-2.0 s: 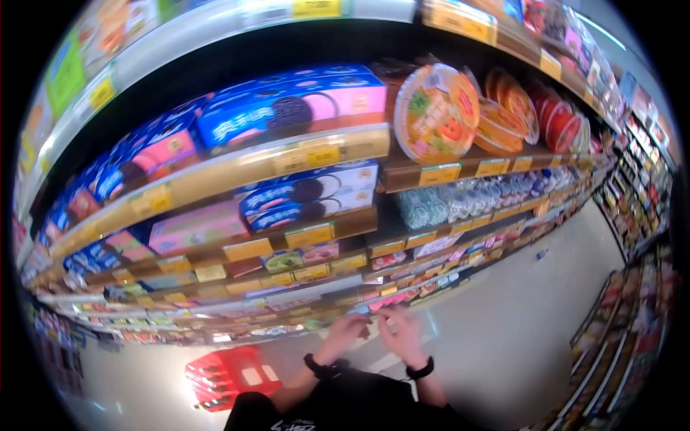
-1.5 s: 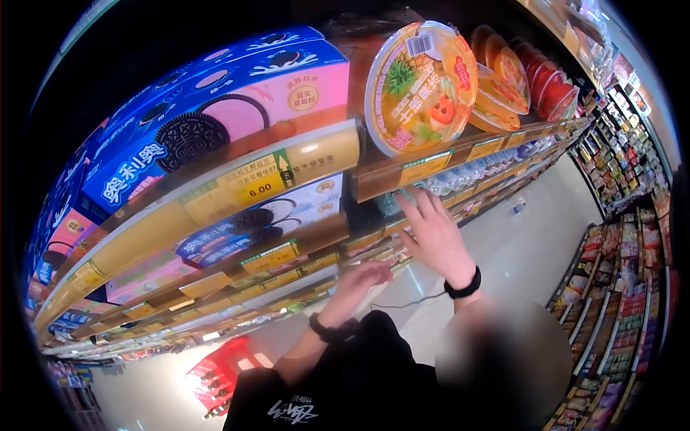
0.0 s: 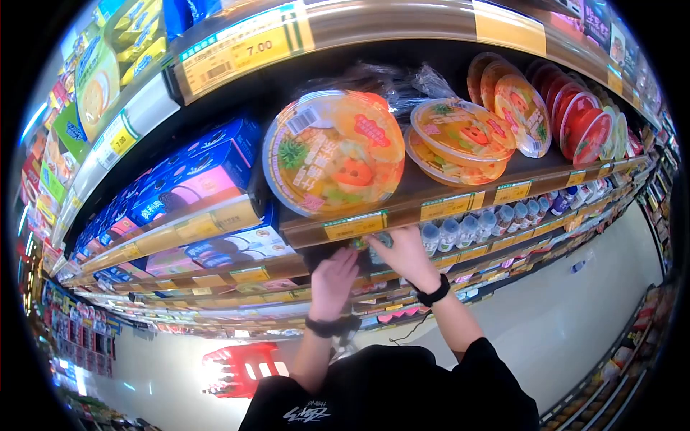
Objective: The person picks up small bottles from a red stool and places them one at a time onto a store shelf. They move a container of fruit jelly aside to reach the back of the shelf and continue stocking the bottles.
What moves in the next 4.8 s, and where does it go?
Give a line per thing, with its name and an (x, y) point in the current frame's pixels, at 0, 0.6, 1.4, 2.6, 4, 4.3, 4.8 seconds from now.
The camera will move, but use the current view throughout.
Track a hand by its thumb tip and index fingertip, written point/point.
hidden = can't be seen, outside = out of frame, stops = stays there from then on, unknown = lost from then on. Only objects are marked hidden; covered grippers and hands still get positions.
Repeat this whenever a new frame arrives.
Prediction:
small bottle of colorful candy: (357, 245) (340, 310) (235, 401) (200, 365) (208, 355) stops
left hand: (334, 257)/(345, 244) (312, 330)/(323, 317) (233, 413)/(241, 402) (204, 373)/(208, 365) (231, 361)/(231, 356) (232, 361)/(231, 359) (219, 363)/(220, 359)
right hand: (371, 231)/(372, 218) (347, 295)/(345, 282) (220, 399)/(216, 393) (187, 366)/(183, 364) (207, 354)/(204, 353) (208, 355)/(205, 353) (196, 354)/(189, 348)

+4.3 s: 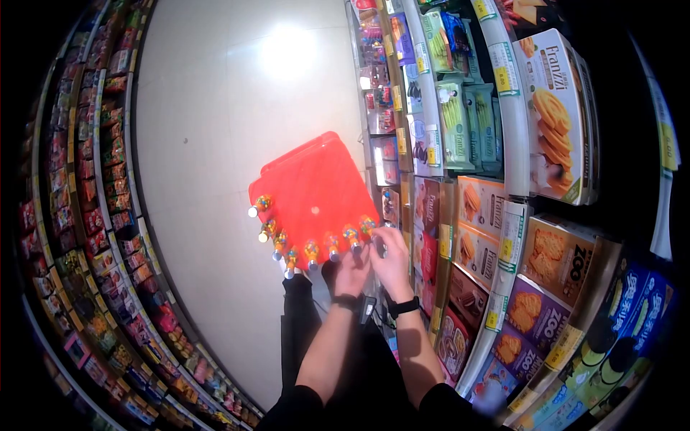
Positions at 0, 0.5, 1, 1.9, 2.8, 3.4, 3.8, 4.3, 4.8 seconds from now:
left hand: (356, 255)/(358, 242) (366, 300)/(374, 291) outside/(395, 428) outside outside outside outside outside outside
right hand: (374, 242)/(376, 230) (399, 309)/(415, 287) outside outside outside outside outside outside outside

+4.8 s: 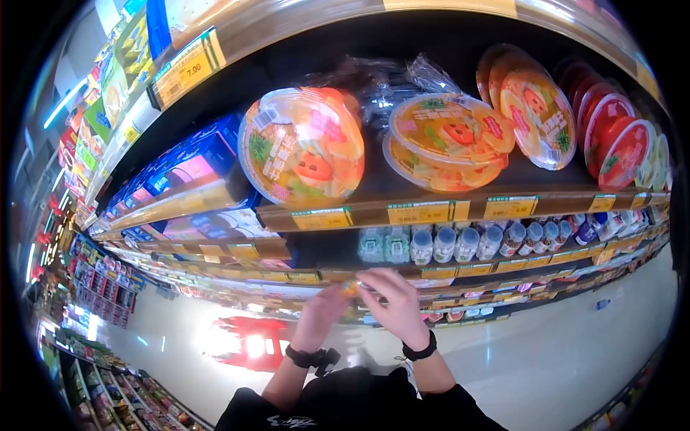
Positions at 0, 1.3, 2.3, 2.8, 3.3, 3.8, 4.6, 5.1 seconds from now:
small bottle of colorful candy: (351, 288) (213, 377) (173, 391) (163, 408) (148, 389) (158, 352) (203, 343) (200, 340)
left hand: (330, 298)/(340, 283) (205, 388)/(208, 380) (167, 398)/(170, 392) (158, 414)/(159, 408) (144, 390)/(146, 385) (153, 347)/(158, 346) (199, 336)/(206, 339) (204, 340)/(210, 342)
right hand: (363, 289)/(363, 274) (186, 382)/(179, 378) (151, 384)/(148, 381) (145, 407)/(142, 404) (137, 390)/(135, 386) (142, 354)/(142, 349) (192, 340)/(193, 338) (193, 339)/(195, 335)

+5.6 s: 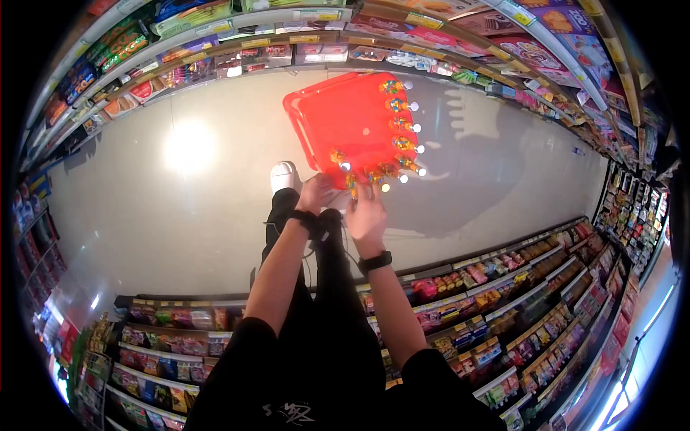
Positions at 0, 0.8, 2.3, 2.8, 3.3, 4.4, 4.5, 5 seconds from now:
small bottle of colorful candy: (353, 184) (360, 221) (567, 281) (597, 248) (632, 213) (648, 101) (647, 98) hidden
left hand: (323, 171)/(330, 170) (345, 202)/(358, 204) (573, 271)/(568, 274) (596, 239)/(593, 238) (628, 209)/(626, 201) (649, 112)/(649, 102) (649, 108)/(649, 97) unknown
right hand: (351, 198)/(358, 181) (374, 244)/(380, 238) (578, 299)/(583, 299) (609, 266)/(614, 265) (645, 231)/(649, 229) unknown

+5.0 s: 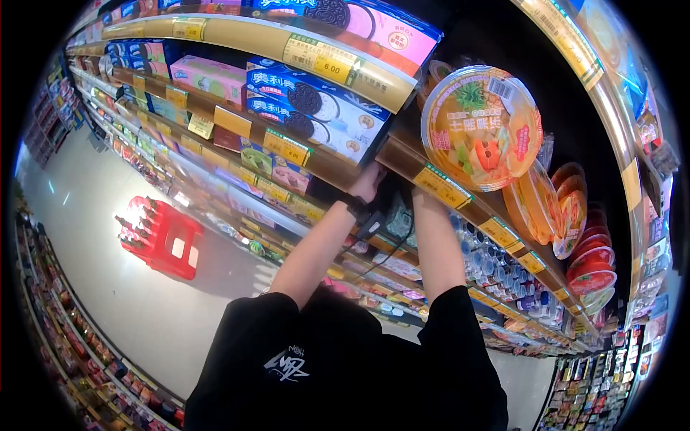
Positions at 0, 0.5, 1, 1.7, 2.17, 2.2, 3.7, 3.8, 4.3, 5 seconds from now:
left hand: (379, 152)/(379, 144) (374, 161)/(376, 152) (379, 193)/(388, 184) (299, 302)/(308, 304) (172, 302)/(181, 299) (164, 300)/(172, 296) (111, 260)/(119, 259) (117, 259)/(126, 259) stops

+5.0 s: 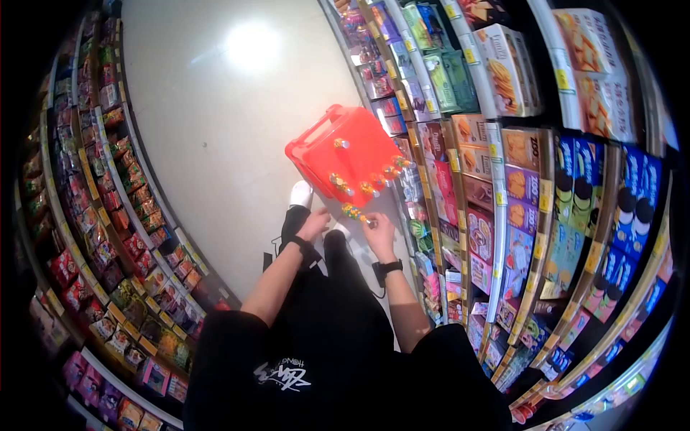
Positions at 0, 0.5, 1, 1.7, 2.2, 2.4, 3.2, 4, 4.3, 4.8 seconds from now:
small bottle of colorful candy: (355, 213) (393, 274) (448, 362) (495, 388) (527, 367) (530, 359) hidden hidden hidden hidden
left hand: (330, 212)/(328, 206) (378, 269)/(377, 259) (442, 350)/(442, 345) (489, 378)/(491, 374) (517, 366)/(523, 358) (522, 359)/(528, 351) (538, 334)/(536, 336) (543, 336)/(542, 335) (538, 344)/(538, 344) (511, 372)/(515, 369)
right hand: (365, 220)/(368, 216) (416, 284)/(420, 280) (458, 375)/(467, 375) (501, 398)/(505, 399) (532, 373)/(534, 373) (537, 365)/(539, 364) (548, 336)/(550, 333) (549, 335)/(551, 332) (549, 337)/(551, 334) (520, 381)/(525, 379)

